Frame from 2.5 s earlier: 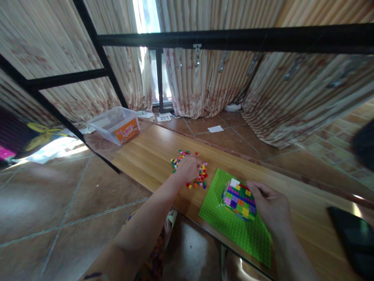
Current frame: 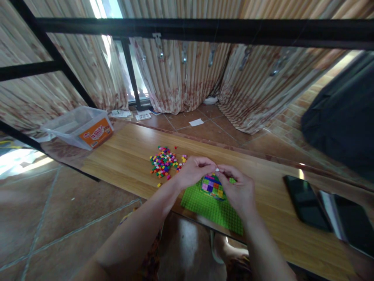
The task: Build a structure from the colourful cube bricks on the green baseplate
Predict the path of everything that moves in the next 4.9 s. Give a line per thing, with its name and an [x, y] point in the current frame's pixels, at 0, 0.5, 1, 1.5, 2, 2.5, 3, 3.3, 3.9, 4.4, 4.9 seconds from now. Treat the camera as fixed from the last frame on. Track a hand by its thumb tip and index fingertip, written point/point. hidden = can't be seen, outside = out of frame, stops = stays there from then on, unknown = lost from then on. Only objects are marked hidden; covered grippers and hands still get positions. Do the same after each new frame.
left hand: [217, 169]/[217, 171] [215, 171]/[224, 172] [203, 165]/[208, 164] [212, 168]/[213, 171] [213, 169]/[214, 171] [212, 169]/[214, 171] [173, 157]/[177, 156] [165, 158]/[170, 158] [167, 161]/[170, 161] [169, 162]/[170, 162] [185, 157]/[187, 161]

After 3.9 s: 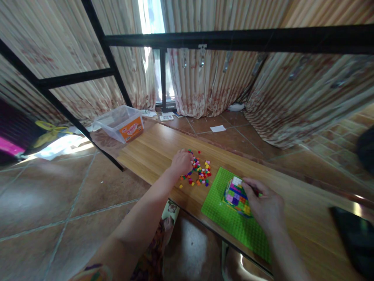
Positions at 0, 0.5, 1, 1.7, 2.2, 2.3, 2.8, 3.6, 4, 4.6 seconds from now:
small white cube brick: hidden hidden [213, 162] [207, 168] [204, 173] [203, 174] [226, 173] [246, 184] [238, 183] [238, 183]
left hand: [189, 163]/[192, 163] [191, 164]/[192, 165] [211, 163]/[212, 166] [229, 168]/[225, 167] [204, 153]/[206, 155] [206, 155]/[207, 157] [230, 169]/[227, 174] [229, 172]/[232, 175] [233, 179]/[238, 179] [234, 179]/[238, 180]
right hand: [244, 183]/[241, 181] [244, 184]/[242, 181] [251, 180]/[247, 177] [238, 180]/[235, 177] [203, 179]/[199, 176] [205, 177]/[202, 175] [229, 180]/[227, 174] [248, 184]/[246, 184] [241, 184]/[239, 184] [240, 183]/[238, 184]

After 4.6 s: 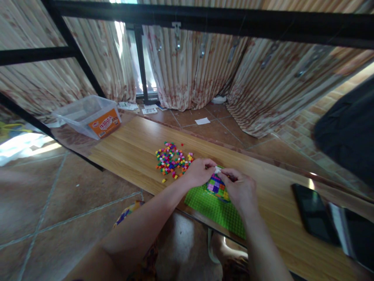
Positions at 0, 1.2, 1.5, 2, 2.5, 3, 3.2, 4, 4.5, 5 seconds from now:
small white cube brick: hidden hidden hidden hidden hidden hidden [186, 154] [232, 169] [219, 170] [219, 172]
left hand: [214, 169]/[218, 170] [220, 170]/[218, 171] [212, 162]/[212, 170] [164, 154]/[168, 154] [161, 161]/[163, 160] [164, 156]/[165, 158] [186, 156]/[186, 158] [210, 163]/[213, 163] [219, 165]/[223, 162] [221, 167]/[223, 164]
right hand: [220, 173]/[218, 173] [222, 175]/[219, 172] [230, 172]/[228, 170] [229, 174]/[228, 172] [227, 174]/[226, 171] [228, 172]/[226, 171] [226, 170]/[223, 168] [232, 168]/[230, 168] [222, 170]/[221, 169] [221, 171]/[222, 170]

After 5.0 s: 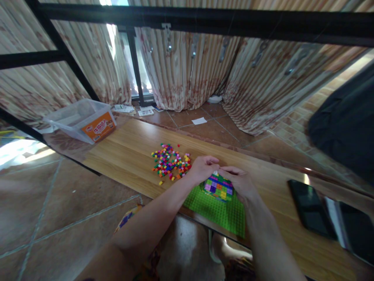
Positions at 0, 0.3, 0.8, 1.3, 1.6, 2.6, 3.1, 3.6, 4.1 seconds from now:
left hand: [218, 167]/[220, 163] [218, 167]/[220, 163] [201, 154]/[206, 153] [176, 161]/[182, 161] [181, 163]/[185, 167] [224, 168]/[221, 163] [219, 164]/[221, 159] [214, 163]/[218, 162] [220, 170]/[223, 165]
right hand: [218, 171]/[219, 169] [217, 171]/[219, 170] [234, 165]/[231, 167] [234, 167]/[232, 170] [232, 168]/[231, 171] [224, 170]/[221, 167] [227, 170]/[226, 169] [221, 173]/[220, 173] [219, 172]/[221, 174]

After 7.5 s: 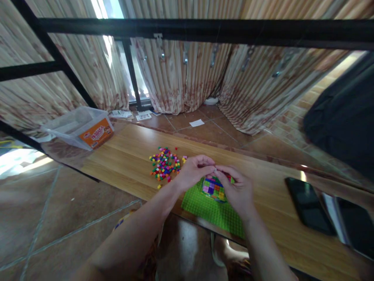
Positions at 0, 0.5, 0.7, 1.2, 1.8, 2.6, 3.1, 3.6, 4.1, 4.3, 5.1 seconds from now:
small white cube brick: [216, 169] [222, 175] [217, 174] hidden hidden hidden hidden hidden hidden hidden hidden
small white cube brick: hidden hidden hidden hidden hidden hidden hidden hidden hidden [200, 163] [222, 170]
left hand: [219, 169]/[215, 166] [206, 162]/[208, 160] [211, 165]/[214, 164] [216, 172]/[217, 166] [217, 173]/[218, 168] [218, 172]/[221, 174] [218, 174]/[220, 172] [191, 163]/[193, 161] [188, 165]/[190, 167] [198, 165]/[202, 164] [209, 163]/[214, 160]
right hand: [217, 173]/[213, 170] [225, 175]/[223, 174] [218, 176]/[216, 176] [217, 175]/[217, 177] [218, 178]/[218, 180] [220, 179]/[220, 179] [228, 174]/[230, 174] [228, 174]/[229, 174] [227, 171]/[225, 173] [227, 170]/[225, 171] [224, 172]/[221, 172]

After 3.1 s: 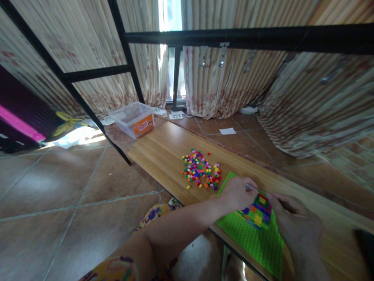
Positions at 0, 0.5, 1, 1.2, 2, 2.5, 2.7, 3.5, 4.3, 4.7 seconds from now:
small white cube brick: hidden hidden hidden [236, 174] [262, 189] [254, 189] [252, 190] hidden hidden hidden
left hand: [256, 192]/[258, 191] [225, 171]/[227, 171] [220, 173]/[221, 175] [234, 176]/[239, 176] [247, 178]/[252, 175] [250, 182]/[255, 178] [252, 185]/[256, 180] [227, 167]/[234, 165] [207, 173]/[213, 176] [219, 170]/[223, 172]
right hand: [269, 196]/[270, 197] [270, 196]/[269, 197] [269, 192]/[266, 194] [271, 191]/[266, 191] [264, 192]/[259, 191] [257, 190]/[253, 189] [257, 190]/[253, 189] [274, 191]/[269, 191] [266, 191]/[262, 191] [271, 189]/[267, 188]

